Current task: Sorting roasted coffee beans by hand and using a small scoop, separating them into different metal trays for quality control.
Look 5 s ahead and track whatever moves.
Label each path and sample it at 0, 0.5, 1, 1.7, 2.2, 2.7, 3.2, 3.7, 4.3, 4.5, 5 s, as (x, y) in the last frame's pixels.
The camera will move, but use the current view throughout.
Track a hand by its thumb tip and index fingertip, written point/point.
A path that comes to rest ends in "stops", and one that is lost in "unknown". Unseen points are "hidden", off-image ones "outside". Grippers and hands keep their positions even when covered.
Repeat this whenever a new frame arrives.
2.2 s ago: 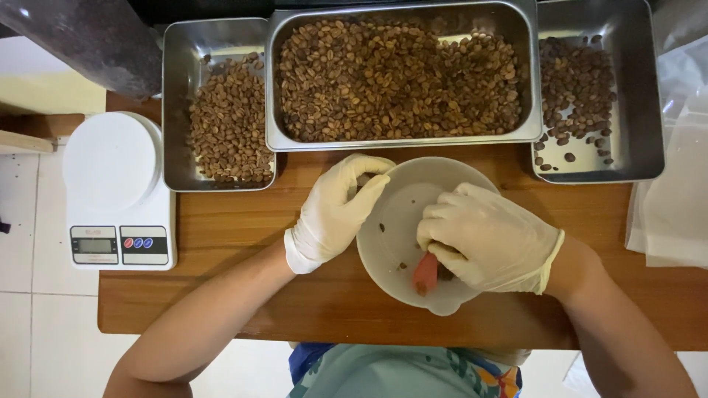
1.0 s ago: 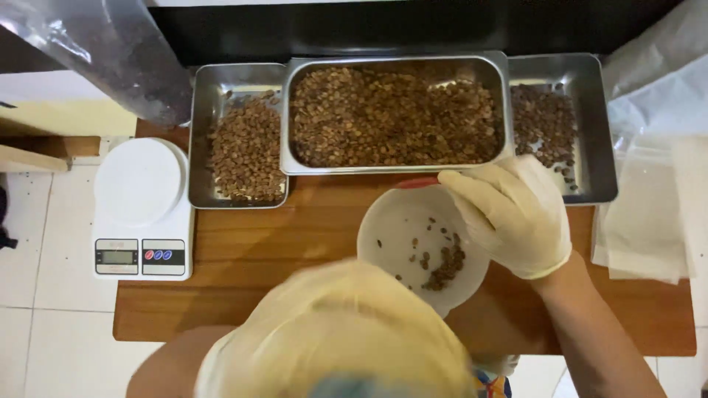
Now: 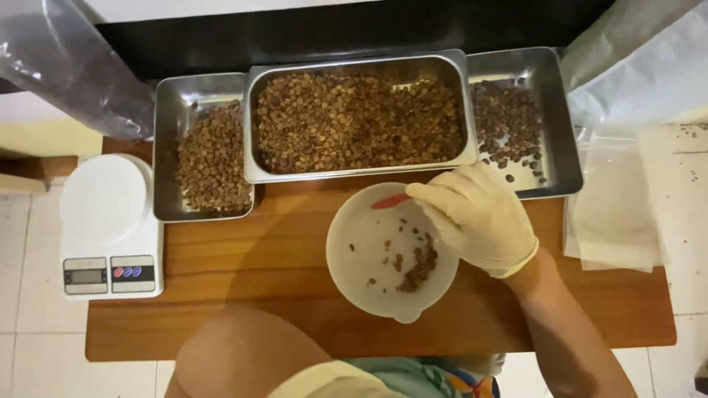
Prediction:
small red plastic scoop: (388, 202) (408, 243) (432, 237) (424, 256) (407, 257) (412, 250) (410, 269) (406, 284) (308, 199) (206, 159) (396, 246)
translucent white plastic bowl: (393, 251) (393, 251) (388, 260) (377, 258) (379, 256) (377, 255) (375, 254) (378, 253) (368, 260) (367, 262) (373, 253)
right hand: (424, 195)/(410, 188) (454, 242)/(446, 246) (462, 235)/(458, 230) (429, 256)/(442, 255) (428, 236)/(433, 245) (435, 222)/(432, 237) (446, 249)/(436, 257) (414, 249)/(428, 265) (328, 160)/(333, 182) (246, 149)/(260, 164) (412, 215)/(422, 229)

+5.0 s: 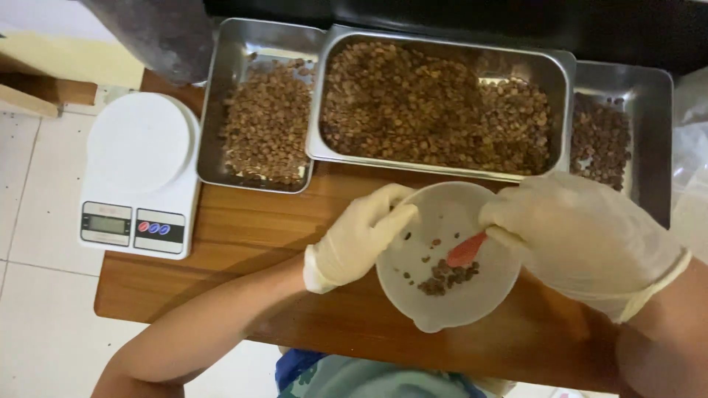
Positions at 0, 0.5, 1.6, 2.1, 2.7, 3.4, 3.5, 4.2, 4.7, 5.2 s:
small red plastic scoop: (465, 251) (469, 258) (370, 141) (464, 271) (452, 278) (299, 97) (298, 80) (455, 229) (432, 253) (442, 273)
left hand: (412, 208)/(420, 212) (421, 199)/(425, 222) (418, 204)/(415, 224) (413, 205)/(418, 221) (417, 200)/(420, 224) (409, 204)/(417, 225) (406, 206)/(418, 225) (412, 201)/(418, 222) (410, 194)/(418, 220) (409, 191)/(415, 220)
right hand: (492, 221)/(497, 238) (469, 258)/(498, 258) (427, 158)/(431, 161) (467, 242)/(468, 266) (481, 249)/(487, 267) (348, 89)/(359, 126) (362, 80)/(361, 97) (499, 216)/(513, 235) (487, 228)/(489, 249) (471, 241)/(480, 263)

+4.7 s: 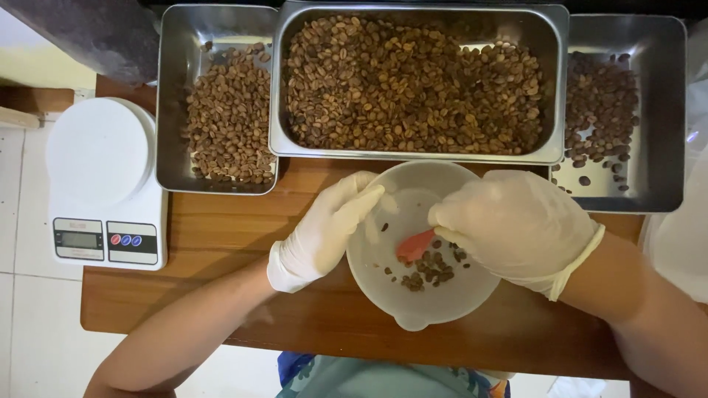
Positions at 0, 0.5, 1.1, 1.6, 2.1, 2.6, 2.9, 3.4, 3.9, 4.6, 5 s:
small red plastic scoop: (415, 245) (426, 266) (421, 251) (217, 79) (439, 223) (439, 215) (446, 231) (465, 215) (404, 269) (681, 81) (617, 111)
translucent white plastic bowl: (424, 243) (423, 244) (427, 247) (417, 260) (424, 248) (427, 250) (425, 249) (420, 253) (415, 237) (434, 249) (432, 247)
left hand: (380, 186)/(392, 214) (378, 183)/(389, 214) (381, 189)/(392, 212) (367, 195)/(394, 203) (378, 188)/(391, 209) (381, 196)/(395, 216) (380, 194)/(395, 217) (375, 200)/(389, 211) (356, 197)/(371, 194) (379, 201)/(396, 214) (376, 197)/(395, 214)
right hand: (473, 215)/(474, 238) (455, 230)/(466, 253) (448, 215)/(462, 237) (279, 90)/(311, 98) (502, 214)/(485, 219) (479, 216)/(485, 233) (498, 234)/(487, 233) (519, 229)/(508, 225) (433, 262)/(429, 263) outside (704, 131)/(692, 145)

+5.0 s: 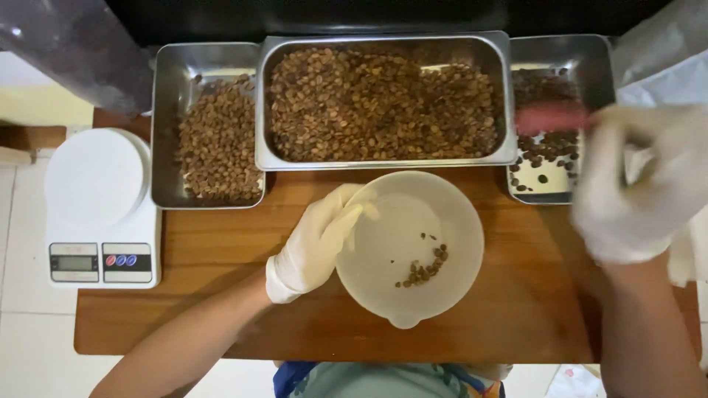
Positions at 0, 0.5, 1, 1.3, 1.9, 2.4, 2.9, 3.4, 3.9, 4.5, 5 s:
small red plastic scoop: (549, 118) (435, 245) (423, 253) (389, 272) (433, 245) (550, 117) (469, 184) (419, 255) (414, 244) (365, 277) (579, 112)
translucent white plastic bowl: (409, 248) (407, 247) (395, 239) (386, 236) (421, 231) (410, 258) (406, 255) (403, 252) (382, 238) (396, 238) (410, 249)
left hand: (355, 205)/(375, 221) (355, 204)/(371, 219) (338, 201)/(355, 209) (331, 204)/(348, 188) (352, 214)/(379, 195) (361, 215)/(369, 227) (361, 211)/(367, 223) (357, 211)/(367, 219) (344, 202)/(364, 204) (346, 214)/(361, 197) (356, 216)/(359, 232)
right hand: (615, 129)/(609, 142) (470, 223)/(444, 229) (465, 235)/(449, 239) (421, 261)/(407, 261) (466, 226)/(451, 225) (603, 118)/(585, 118) (533, 185)/(526, 214) (453, 233)/(428, 237) (456, 224)/(450, 238) (398, 264)/(392, 269) (636, 112)/(618, 115)

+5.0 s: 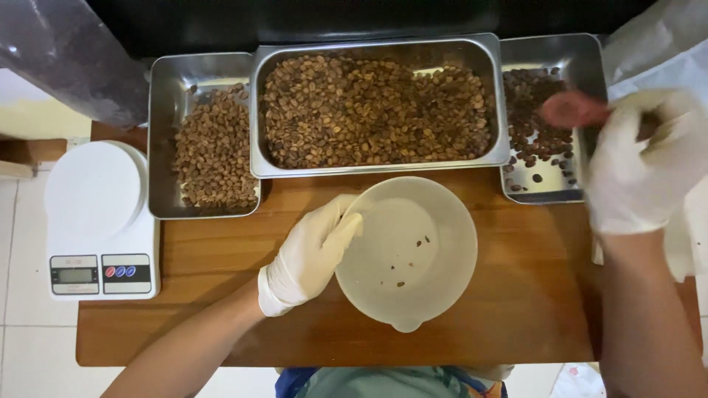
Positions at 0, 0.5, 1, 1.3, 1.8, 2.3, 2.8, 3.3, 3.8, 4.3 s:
small red plastic scoop: (571, 111) (491, 171) (416, 238) (420, 244) (429, 222) (370, 282) (415, 239) (369, 287) (572, 113) (556, 103)
translucent white plastic bowl: (406, 252) (402, 249) (394, 246) (395, 244) (390, 241) (390, 239) (388, 234) (398, 245) (418, 261) (379, 254)
left hand: (352, 221)/(355, 236) (351, 215)/(362, 224) (355, 210)/(372, 225) (352, 207)/(377, 208) (350, 208)/(376, 224) (344, 223)/(355, 199) (340, 226)/(352, 193) (355, 243)/(362, 208) (363, 233)/(378, 216) (299, 217)/(305, 216)
right hand: (627, 110)/(610, 113) (554, 154)/(521, 164) (459, 219)/(431, 232) (463, 222)/(434, 226) (456, 211)/(457, 223) (398, 266)/(396, 271) (437, 221)/(453, 239) (396, 264)/(395, 273) (600, 108)/(621, 133) (608, 117)/(585, 113)

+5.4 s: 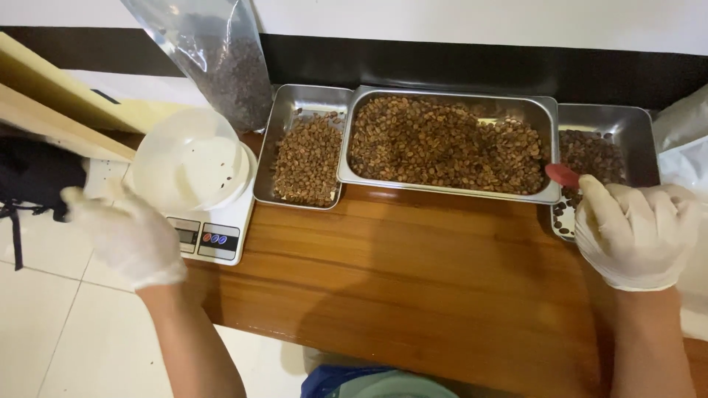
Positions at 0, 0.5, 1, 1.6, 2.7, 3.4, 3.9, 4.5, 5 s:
small red plastic scoop: (562, 175) (555, 176) (570, 172) (575, 171) (581, 164) (585, 163) (582, 165) (577, 167) (556, 169)
small metal tray of light brown beans: (304, 147) (304, 148) (309, 216) (436, 277) (448, 289) (444, 280) (444, 270) (449, 272) (476, 272)
left hand: (116, 181)/(98, 190) (306, 212)/(293, 199) (325, 290)/(316, 278) (433, 359)/(428, 359) (400, 257)/(401, 212) (398, 250)/(400, 203) (406, 249)/(393, 201) (417, 248)/(399, 202) (595, 303)/(614, 271)
right hand: (590, 182)/(583, 174) (600, 191)/(576, 180) (616, 190)/(591, 171) (620, 186)/(598, 168) (633, 186)/(605, 161) (644, 189)/(610, 157) (637, 186)/(606, 160) (628, 188)/(608, 162) (592, 179)/(575, 175)

